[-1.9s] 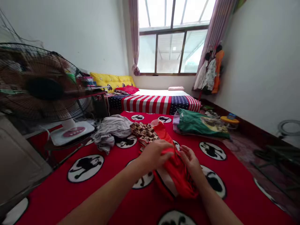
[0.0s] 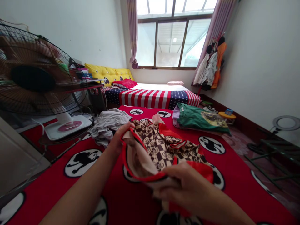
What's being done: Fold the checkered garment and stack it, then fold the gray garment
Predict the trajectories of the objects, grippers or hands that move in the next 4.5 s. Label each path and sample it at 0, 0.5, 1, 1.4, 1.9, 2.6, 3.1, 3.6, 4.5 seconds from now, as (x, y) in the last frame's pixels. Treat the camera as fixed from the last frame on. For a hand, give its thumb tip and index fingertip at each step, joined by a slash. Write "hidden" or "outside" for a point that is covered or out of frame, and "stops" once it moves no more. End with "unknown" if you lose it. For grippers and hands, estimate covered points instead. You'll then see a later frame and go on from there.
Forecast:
brown checkered and red shirt: (165, 154) (154, 178) (164, 175) (166, 176) (166, 178) (164, 178) (164, 177) (165, 180) (163, 173)
left hand: (132, 123)/(135, 128) (147, 145)/(148, 136) (141, 141)/(143, 140) (123, 131)/(124, 124) (146, 139)/(141, 131) (150, 144)/(151, 138) (146, 144)/(142, 135) (145, 146)/(142, 136) (141, 140)/(135, 129)
right hand: (165, 194)/(161, 191) (172, 161)/(170, 149) unknown

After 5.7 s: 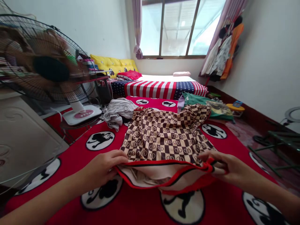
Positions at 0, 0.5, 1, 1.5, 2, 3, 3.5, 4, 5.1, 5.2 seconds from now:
brown checkered and red shirt: (165, 145) (171, 168) (172, 163) (174, 153) (173, 150) (170, 146) (166, 143) (174, 149) (167, 146) (167, 146)
left hand: (119, 169)/(130, 165) (90, 197)/(91, 210) (145, 172)/(150, 167) (168, 138)/(168, 130) (169, 139)/(169, 130) (170, 137)/(165, 125) (170, 137)/(166, 127) unknown

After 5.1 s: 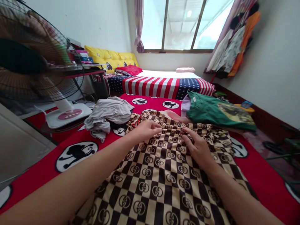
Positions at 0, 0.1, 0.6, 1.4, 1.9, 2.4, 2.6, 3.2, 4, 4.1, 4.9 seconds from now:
brown checkered and red shirt: (166, 170) (166, 169) (174, 165) (174, 183) (173, 206) (162, 199) (155, 191) (150, 179) (179, 195) (183, 193) (193, 210)
left hand: (162, 130)/(162, 129) (161, 120)/(164, 120) (162, 119)/(159, 113) (119, 172)/(125, 152) (84, 222)/(100, 172) outside/(84, 186) outside/(87, 180) outside/(87, 189) outside/(174, 224) outside outside
right hand: (184, 135)/(182, 128) (188, 133)/(185, 127) (193, 137)/(199, 129) (194, 135)/(201, 127) outside (166, 183)/(164, 184) (139, 131)/(139, 130) (129, 118)/(131, 117) unknown

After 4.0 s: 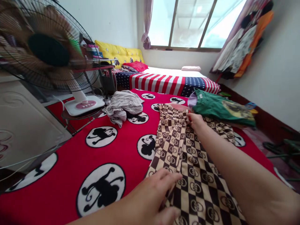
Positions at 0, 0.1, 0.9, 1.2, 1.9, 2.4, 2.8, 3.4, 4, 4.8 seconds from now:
brown checkered and red shirt: (188, 164) (189, 165) (195, 170) (194, 166) (189, 160) (191, 159) (189, 155) (191, 156) (192, 160) (190, 171)
left hand: (174, 216)/(186, 178) (180, 220)/(186, 184) outside/(143, 211) (170, 155)/(171, 156) (172, 129)/(165, 120) (172, 129)/(165, 120) (172, 129)/(165, 119) (172, 129)/(166, 120) (173, 130)/(171, 119) (170, 122)/(170, 117)

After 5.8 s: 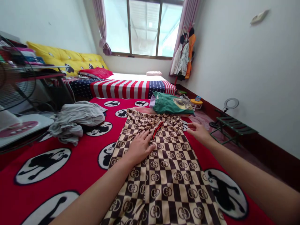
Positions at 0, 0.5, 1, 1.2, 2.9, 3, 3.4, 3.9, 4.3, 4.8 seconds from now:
brown checkered and red shirt: (158, 161) (159, 156) (150, 167) (151, 172) hidden (139, 158) (144, 152) (147, 153) (145, 155) (140, 175)
left hand: (156, 145)/(153, 134) (150, 135)/(152, 130) (143, 131)/(145, 125) (145, 133)/(145, 126) (133, 117)/(136, 117) (142, 121)/(144, 122) (153, 140)/(153, 131) (153, 141)/(153, 132) (153, 140)/(153, 131) (148, 135)/(151, 130)
right hand: (186, 130)/(186, 126) (178, 120)/(179, 121) (150, 119)/(152, 114) (173, 148)/(174, 147) unknown

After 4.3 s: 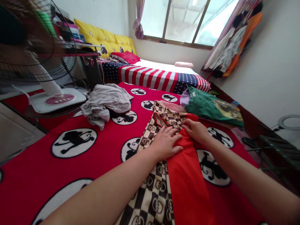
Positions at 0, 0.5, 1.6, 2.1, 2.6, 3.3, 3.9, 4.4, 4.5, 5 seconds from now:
brown checkered and red shirt: (168, 161) (168, 192) (170, 196) (177, 160) (170, 155) (170, 151) (172, 151) stops
left hand: (183, 148)/(183, 137) (179, 140)/(184, 136) outside (165, 123)/(161, 121) (159, 129)/(156, 119) (151, 124)/(148, 121) (145, 155)/(140, 151) (173, 145)/(171, 124) (170, 145)/(165, 125) (146, 113)/(149, 115)
right hand: (184, 125)/(184, 124) outside unknown

